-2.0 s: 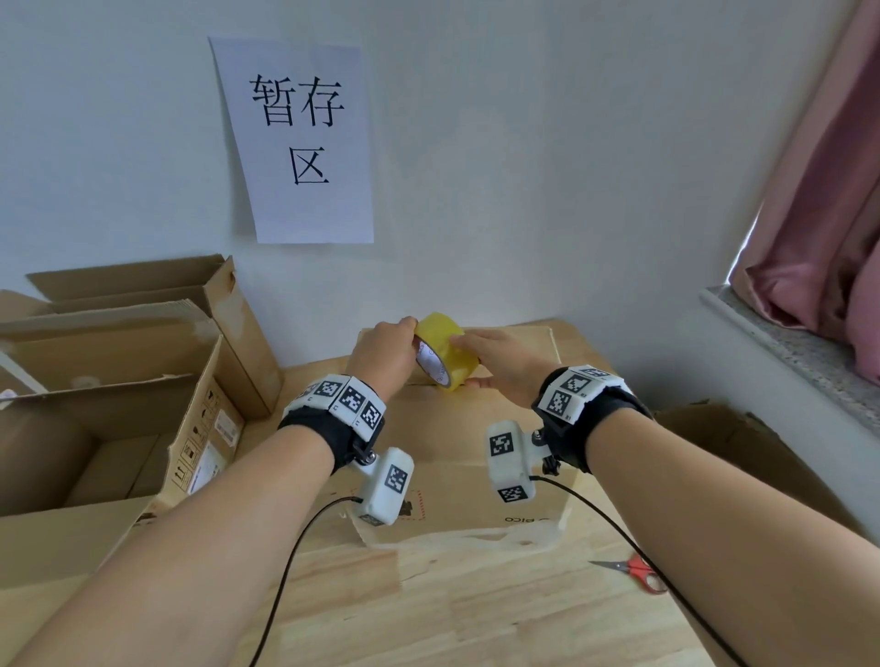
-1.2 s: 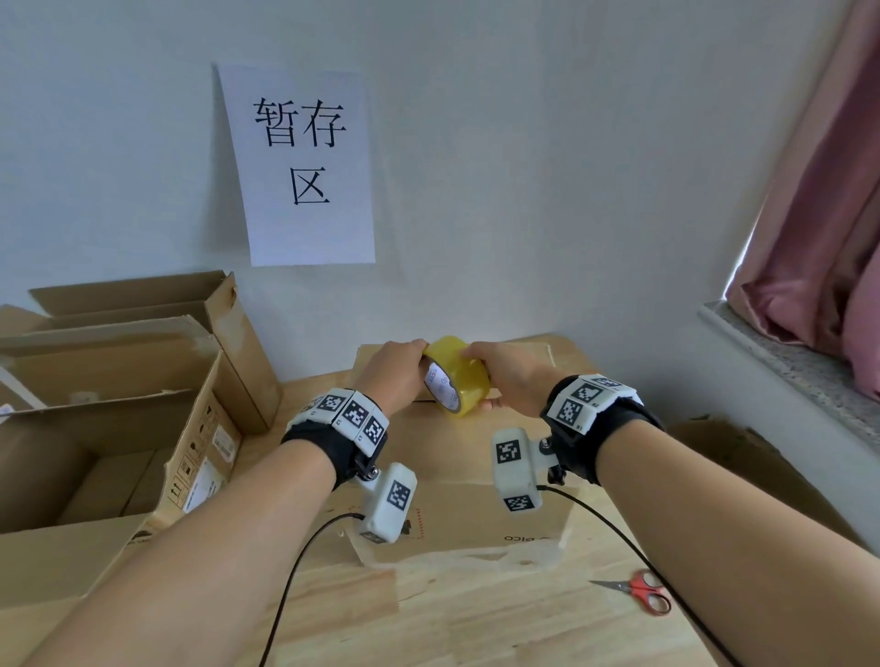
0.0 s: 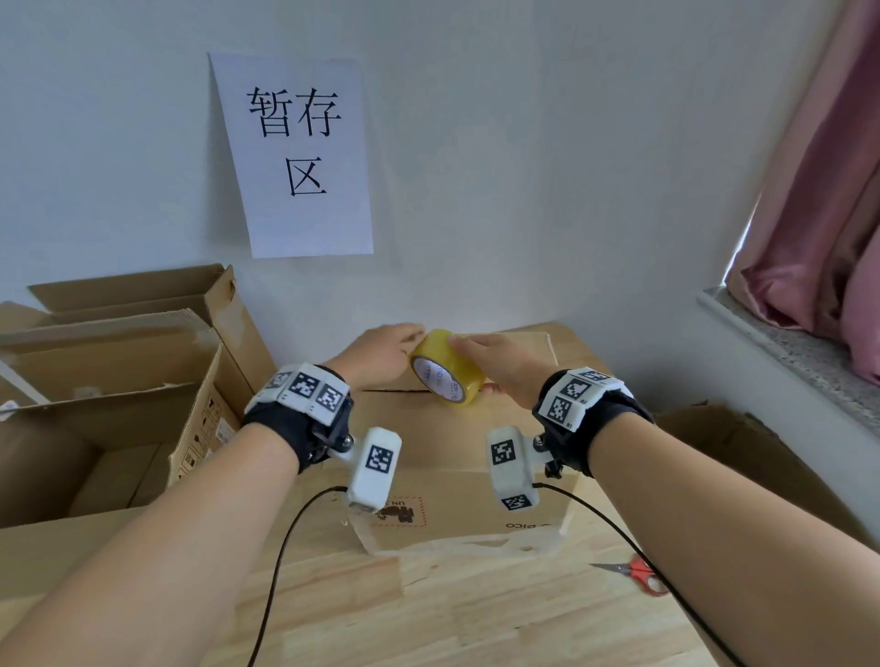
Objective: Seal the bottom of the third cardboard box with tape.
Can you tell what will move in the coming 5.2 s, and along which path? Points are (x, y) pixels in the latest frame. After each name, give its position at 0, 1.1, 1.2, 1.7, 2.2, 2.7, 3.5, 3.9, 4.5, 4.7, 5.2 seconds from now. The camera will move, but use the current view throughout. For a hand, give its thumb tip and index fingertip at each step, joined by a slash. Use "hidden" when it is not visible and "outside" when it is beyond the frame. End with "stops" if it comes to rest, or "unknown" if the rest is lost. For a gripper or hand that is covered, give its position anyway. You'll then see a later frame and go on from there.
yellow tape roll: (445, 367) (443, 376) (444, 377) (444, 379) (445, 372) (435, 362) (476, 355) (481, 361) stops
left hand: (419, 351)/(428, 334) (426, 357)/(449, 357) (435, 355)/(446, 358) (443, 355)/(448, 362) (443, 356)/(444, 353) (431, 345)/(427, 350) (412, 397)/(401, 373) (455, 365)/(452, 310) (450, 344)/(463, 324) (446, 347)/(452, 333) (442, 347)/(449, 334)
right hand: (447, 334)/(440, 350) (460, 332)/(446, 344) (457, 329)/(453, 355) (448, 331)/(452, 362) (443, 326)/(449, 359) (443, 324)/(460, 356) (473, 319)/(465, 339) (477, 335)/(472, 355) (494, 340)/(495, 355) (495, 337)/(500, 354) (487, 340)/(482, 351)

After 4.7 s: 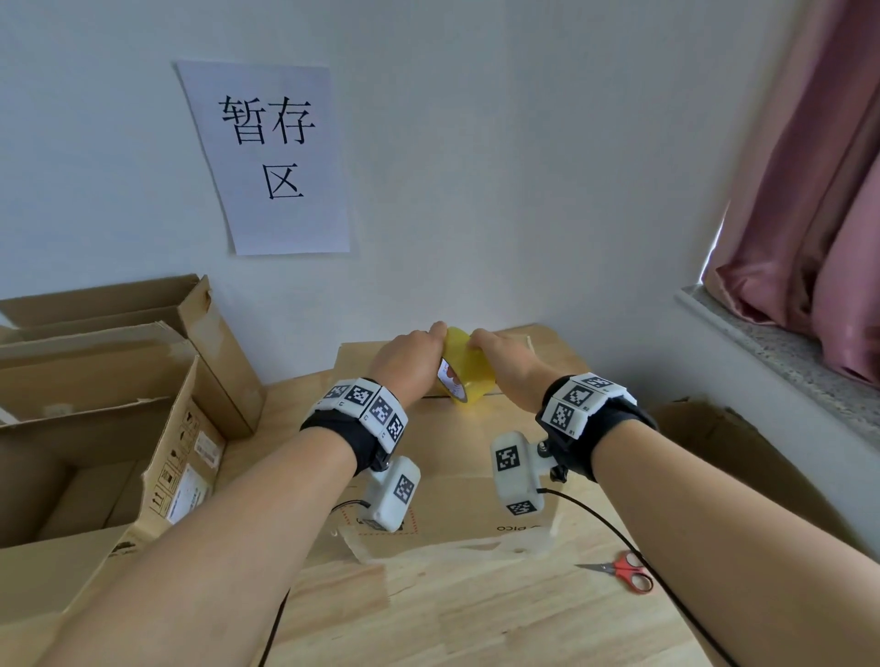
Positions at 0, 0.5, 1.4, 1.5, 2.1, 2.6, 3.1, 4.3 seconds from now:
yellow tape roll: (465, 364) (463, 366) (447, 356) (448, 360) (448, 365) (451, 368) (447, 368) (458, 362)
left hand: (425, 353)/(432, 338) (421, 352)/(428, 340) (403, 341)/(422, 313) (412, 330)/(430, 315) (429, 329)/(431, 334) (418, 319)/(426, 323) (427, 336)/(422, 342) (451, 329)/(449, 325)
right hand: (473, 342)/(477, 359) (465, 345)/(460, 356) (461, 360)/(444, 352) (460, 361)/(442, 354) (452, 360)/(436, 352) (453, 357)/(436, 345) (452, 360)/(433, 353) (464, 348)/(452, 351)

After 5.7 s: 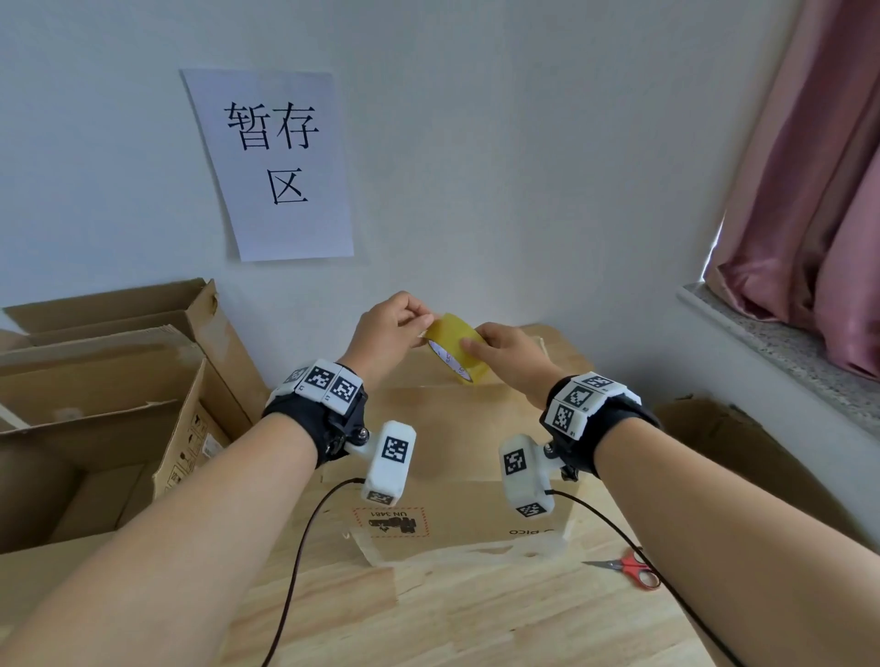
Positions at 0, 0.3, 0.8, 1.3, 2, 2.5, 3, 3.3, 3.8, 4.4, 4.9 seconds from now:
yellow tape roll: (457, 348) (463, 354) (469, 359) stops
left hand: (427, 316)/(427, 320) (435, 330)/(446, 316) (446, 335)/(451, 322) (445, 342)/(453, 335) (451, 339)/(458, 336) (443, 337)/(457, 333) (442, 328)/(458, 328) (445, 330)/(460, 330) (439, 331)/(457, 328) (437, 325)/(456, 331) (442, 335)/(454, 327)

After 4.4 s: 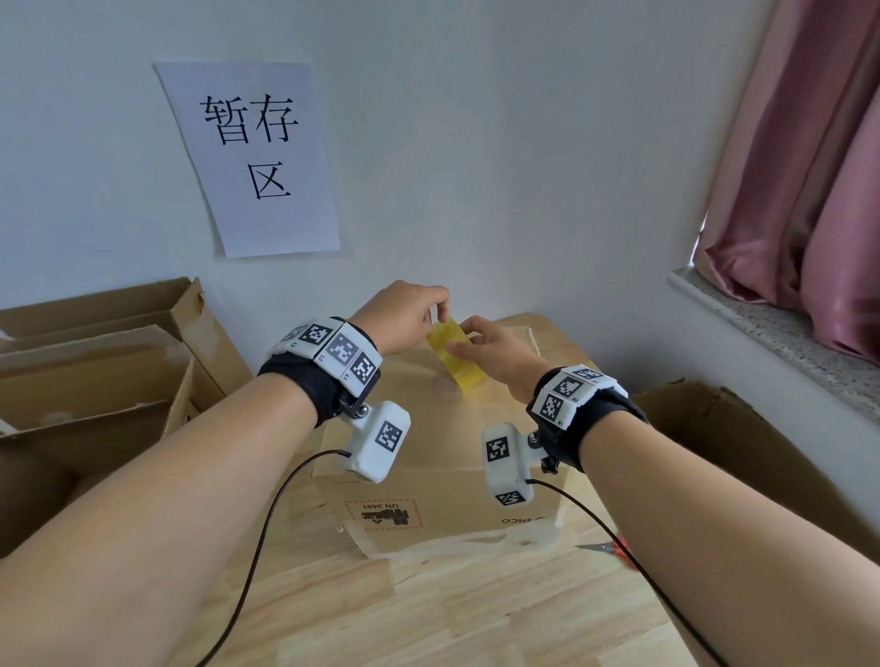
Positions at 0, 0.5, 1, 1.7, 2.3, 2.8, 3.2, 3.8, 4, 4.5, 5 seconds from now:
yellow tape roll: (457, 355) (457, 354) (455, 357) (458, 352) (453, 350) (444, 353) (436, 350) (436, 348) (441, 345) (460, 344) (486, 362)
left hand: (421, 317)/(441, 322) (427, 326)/(439, 318) (431, 329)/(434, 322) (434, 335)/(435, 334) (431, 319)/(428, 322) (412, 340)/(407, 345) (402, 316)/(398, 321) (404, 296)/(402, 299) (365, 294)/(357, 260) (373, 377)/(369, 361) (371, 394)/(337, 370)
right hand: (446, 342)/(452, 341) (444, 345)/(450, 342) (442, 345)/(449, 342) (445, 338)/(450, 340) (456, 341)/(455, 352) (437, 341)/(443, 349) (428, 335)/(427, 317) (421, 308)/(421, 317) (431, 307)/(430, 318) (460, 303)/(457, 311) (493, 316)/(488, 324)

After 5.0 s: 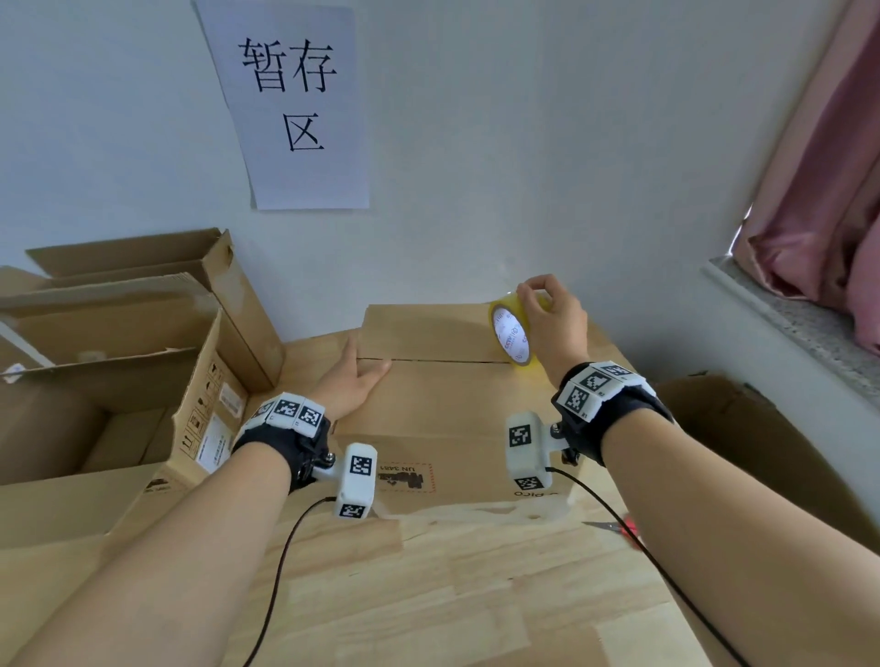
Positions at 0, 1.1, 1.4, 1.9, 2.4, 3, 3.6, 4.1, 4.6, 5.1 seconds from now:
yellow tape roll: (514, 331) (475, 316) (472, 338) (468, 333) (417, 347) (412, 347) (412, 349) (444, 347) (476, 386) (474, 401)
cardboard box with folded flaps: (454, 410) (462, 411) (463, 411) (463, 409) (456, 418) (474, 453) stops
left hand: (397, 354)/(364, 329) (360, 350)/(357, 350) (375, 348)/(363, 331) (399, 366)/(388, 335) (395, 365)/(385, 335) (364, 310)/(361, 314) (365, 332)/(373, 335) (369, 341)/(372, 341) (386, 388)/(390, 387) (384, 398)/(389, 403)
right hand: (527, 285)/(520, 293) (480, 268)/(476, 278) (470, 290)/(467, 298) (462, 285)/(460, 293) (385, 305)/(392, 314) (373, 309)/(381, 317) (385, 306)/(390, 301) (410, 313)/(444, 320) (443, 362)/(463, 370) (442, 371)/(465, 385)

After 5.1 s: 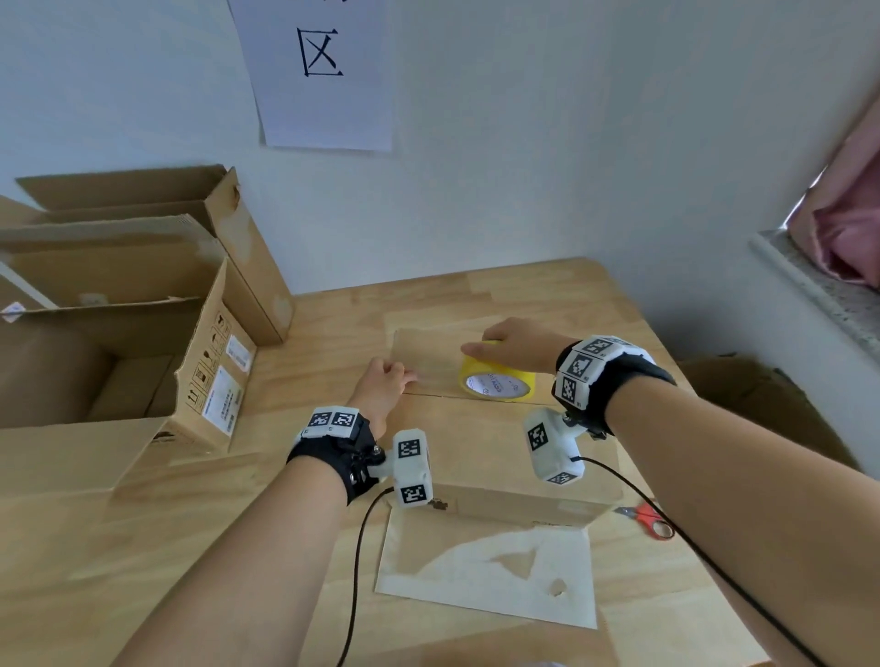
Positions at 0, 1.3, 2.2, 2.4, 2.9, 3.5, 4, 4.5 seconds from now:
yellow tape roll: (496, 377) (470, 392) (514, 388) (517, 387) (516, 388) (512, 393) (501, 392) (483, 392)
left hand: (398, 366)/(403, 372) (348, 369)/(355, 374) (404, 361)/(402, 366) (406, 362)/(404, 366) (403, 367)/(402, 374) (396, 367)/(397, 373) (382, 368)/(384, 373) (363, 364)/(365, 367)
right hand: (465, 344)/(488, 360) (446, 361)/(460, 376) (509, 348)/(573, 342) (519, 351)/(596, 352) (511, 346)/(572, 354) (502, 356)/(558, 382) (488, 358)/(497, 365) (456, 364)/(476, 380)

